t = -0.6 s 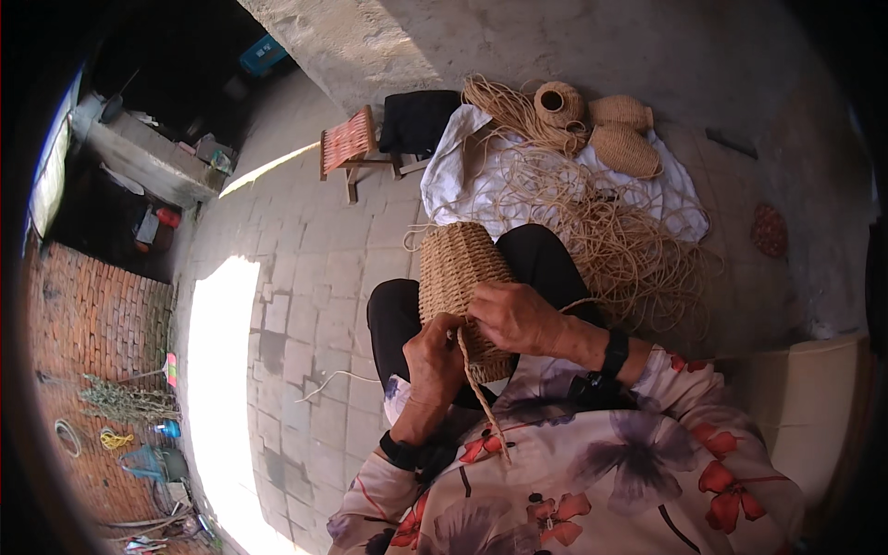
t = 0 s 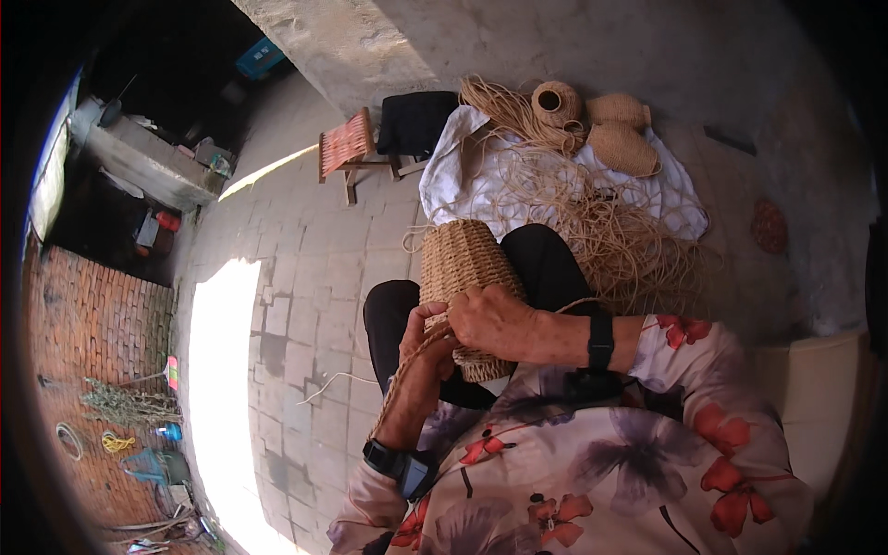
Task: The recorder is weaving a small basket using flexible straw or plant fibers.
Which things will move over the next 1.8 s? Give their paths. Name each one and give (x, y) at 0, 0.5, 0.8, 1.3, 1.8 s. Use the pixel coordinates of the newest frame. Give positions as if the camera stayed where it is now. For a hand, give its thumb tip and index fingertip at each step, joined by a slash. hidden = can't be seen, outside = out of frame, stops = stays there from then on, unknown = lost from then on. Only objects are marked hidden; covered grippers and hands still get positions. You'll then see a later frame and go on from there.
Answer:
twisted straw weaving cord: (409, 361) (400, 340) (499, 306) (524, 293) (498, 311)
left hand: (453, 342)/(443, 309) (373, 327)/(367, 312) (393, 308)/(390, 297) (479, 315)/(482, 303) (436, 327)/(435, 331)
right hand: (473, 324)/(474, 317) (488, 312)/(488, 304) (537, 291)/(537, 283) (564, 259)/(554, 277) (513, 307)/(519, 301)

